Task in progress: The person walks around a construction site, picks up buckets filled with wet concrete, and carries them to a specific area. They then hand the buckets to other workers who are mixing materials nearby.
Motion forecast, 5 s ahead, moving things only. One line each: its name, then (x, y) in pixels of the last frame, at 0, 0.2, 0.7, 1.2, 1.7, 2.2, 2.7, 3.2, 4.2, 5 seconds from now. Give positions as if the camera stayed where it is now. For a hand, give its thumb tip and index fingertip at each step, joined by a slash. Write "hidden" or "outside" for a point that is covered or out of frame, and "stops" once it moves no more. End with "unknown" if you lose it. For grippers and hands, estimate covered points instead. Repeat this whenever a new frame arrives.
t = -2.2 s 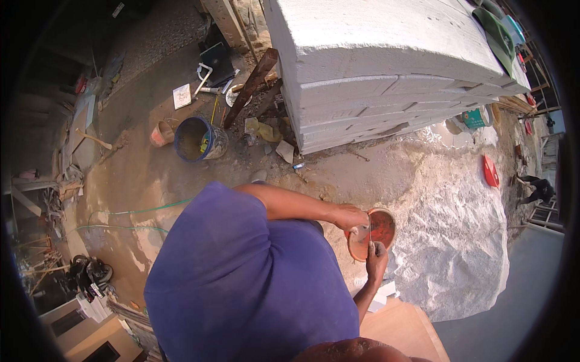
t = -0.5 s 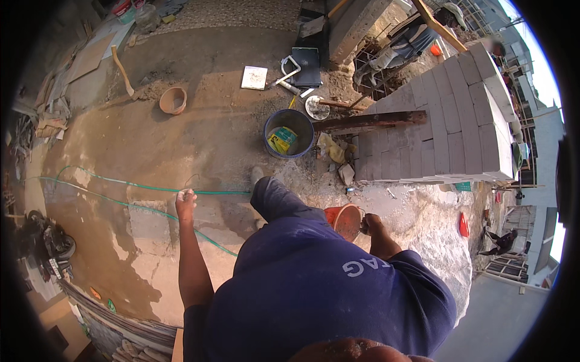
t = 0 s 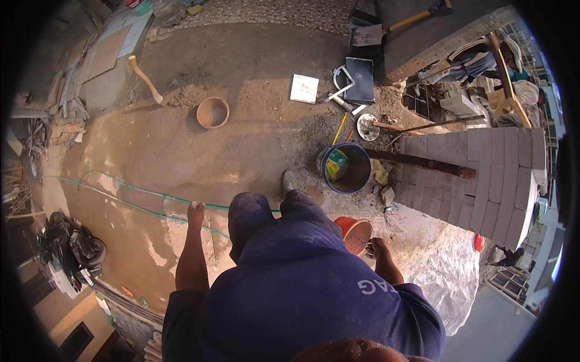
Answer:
bright orange bucket: (353, 235) (343, 232) (286, 265) (259, 293) (259, 315) (294, 320) (330, 322) (412, 321) (475, 279) (510, 234)
dusty orange bucket: (213, 113) (213, 113) (213, 113) (219, 128) (254, 169) (360, 237) (414, 246) (420, 235) (494, 238) (503, 229)
left hand: (206, 202)/(205, 203) (210, 172)/(207, 171) (233, 131)/(231, 126) (212, 121)/(211, 123) (262, 164)/(259, 167) (373, 235)/(370, 236) (427, 245)/(423, 243) (434, 236)/(431, 236) (500, 238)/(499, 238) (509, 226)/(508, 227)
right hand: (373, 241)/(369, 242) (366, 245)/(364, 246) (309, 290)/(306, 292) (256, 329)/(255, 327) (264, 322)/(261, 321) (285, 332)/(285, 332) (327, 325)/(327, 326) (410, 327)/(410, 326) (478, 279)/(477, 278) (511, 238)/(511, 236)

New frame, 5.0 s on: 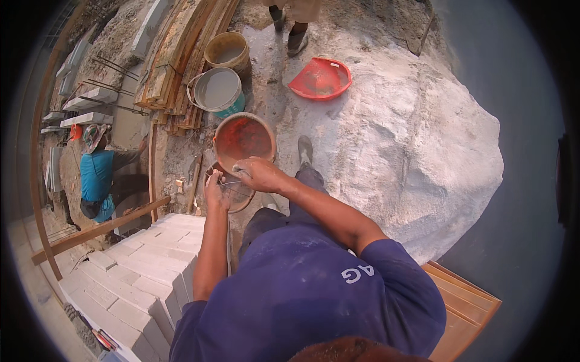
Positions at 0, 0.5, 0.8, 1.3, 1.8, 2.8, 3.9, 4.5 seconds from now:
bright orange bucket: (245, 142) (231, 128) (231, 121) (235, 109) (244, 87) (372, 5) outside outside
dusty orange bucket: (232, 190) (235, 140) (246, 135) (244, 134) (237, 114) (327, 5) outside outside
red plastic scoop pan: (321, 80) (321, 80) (325, 82) (428, 98) (518, 178) (494, 197) stops
left hand: (214, 172)/(219, 172) (210, 142)/(213, 145) (214, 133)/(217, 138) (215, 122)/(217, 126) (219, 88)/(222, 94) outside outside outside
right hand: (247, 172)/(242, 165) (337, 99)/(337, 103) (335, 89)/(334, 93) (436, 119)/(435, 122) (510, 180)/(504, 175) outside/(365, 0) outside outside

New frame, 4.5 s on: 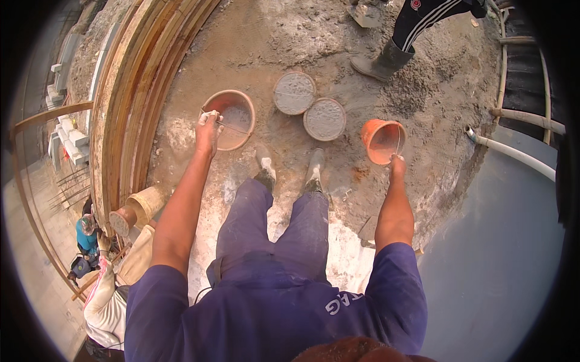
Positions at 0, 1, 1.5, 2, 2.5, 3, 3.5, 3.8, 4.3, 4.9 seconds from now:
bright orange bucket: (383, 141) (370, 116) (370, 116) (370, 116) hidden hidden hidden hidden hidden hidden
dusty orange bucket: (227, 119) (292, 34) stops
bucket full of wet concrete: (295, 93) (295, 86) (287, 89) (237, 142) (234, 257) (277, 277) (250, 276) (224, 275) (204, 276) (162, 278)
bucket full of wet concrete: (324, 119) (327, 118) (328, 119) (330, 126) (350, 149) (255, 155) (181, 164) (142, 178) (122, 209) (93, 218)
left hand: (216, 112)/(218, 111) (303, 74)/(298, 76) (300, 103)/(295, 104) (246, 149)/(247, 157) (226, 255)/(237, 257) (271, 293)/(274, 288) (262, 300)/(260, 294) (238, 296)/(234, 291) (213, 292)/(210, 286) (166, 295)/(165, 290)
right hand: (394, 155)/(393, 157) (335, 110)/(341, 111) (331, 116)/(336, 121) (337, 119)/(341, 123) (349, 137)/(358, 140) (258, 145)/(276, 148) (162, 161)/(173, 162) (126, 180)/(134, 179) (100, 207)/(105, 207) (79, 219)/(83, 219)

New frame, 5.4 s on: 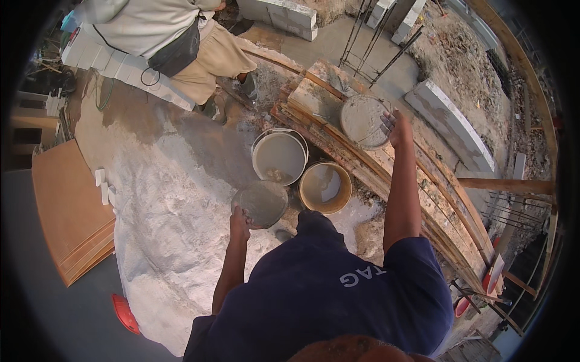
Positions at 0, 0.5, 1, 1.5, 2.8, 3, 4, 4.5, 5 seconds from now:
bucket full of wet concrete: (260, 205) (285, 178) (307, 95) (320, 77) (312, 75) (312, 75) (312, 75) hidden hidden
cement-stained orange bucket: hidden hidden hidden hidden (230, 31) (230, 31) (234, 216) (283, 313) (335, 352)
left hand: (236, 204)/(245, 211) (266, 157)/(270, 172) (304, 63)/(304, 77) (319, 48)/(322, 55) (248, 74)/(247, 79) (240, 74)/(234, 80) (222, 205)/(226, 203) (284, 316)/(281, 314) outside/(328, 359)
right hand: (395, 110)/(391, 111) (360, 218)/(357, 219) (350, 248)/(347, 248) (341, 248)/(338, 249) (334, 139)/(338, 135) (322, 141)/(325, 136) (308, 164)/(306, 157) (288, 226)/(290, 219) (269, 317)/(268, 309)

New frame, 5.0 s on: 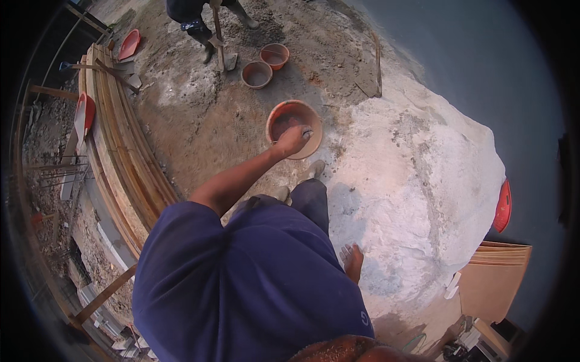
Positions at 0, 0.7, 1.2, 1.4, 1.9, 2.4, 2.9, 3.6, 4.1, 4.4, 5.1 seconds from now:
cement-stained orange bucket: (295, 129) (311, 72) (318, 61) (318, 57) (314, 56) (306, 55) stops
left hand: (311, 135)/(310, 134) (319, 68)/(318, 66) (269, 65)/(267, 70) (236, 102)/(237, 112) (285, 154)/(288, 160) (295, 126)/(297, 129) (289, 127)/(287, 130) (305, 170)/(303, 170) (318, 157)/(319, 159) (307, 156)/(309, 158) (315, 161)/(313, 163)
right hand: (355, 245)/(353, 244) (334, 56)/(328, 63) (325, 43)/(324, 47) (320, 40)/(321, 44) (313, 42)/(314, 44) (321, 50)/(324, 52) (332, 49)/(334, 51) (302, 39)/(303, 42) (292, 42)/(293, 45) (290, 41)/(291, 44) (302, 37)/(303, 41)

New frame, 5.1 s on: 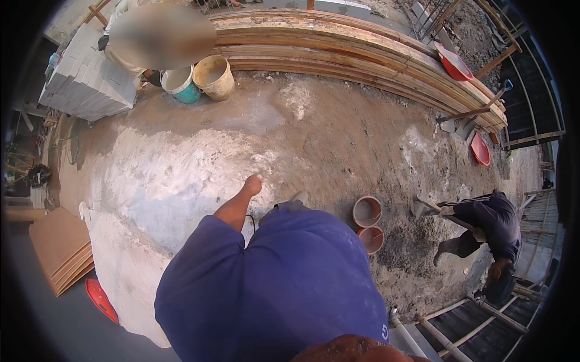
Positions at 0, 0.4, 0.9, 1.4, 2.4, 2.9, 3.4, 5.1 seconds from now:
left hand: (260, 184)/(261, 181) (268, 186)/(266, 185) (270, 184)/(269, 183) (274, 183)/(273, 182) (275, 187)/(273, 187) (274, 188)/(271, 189) (277, 187)/(275, 187) (277, 191)/(275, 192)
right hand: (363, 265)/(360, 264) (362, 270)/(360, 268) (351, 277)/(348, 278) (351, 274)/(348, 274) (352, 273)/(349, 274) (352, 270)/(348, 272) (355, 269)/(352, 271) (346, 269)/(344, 270)

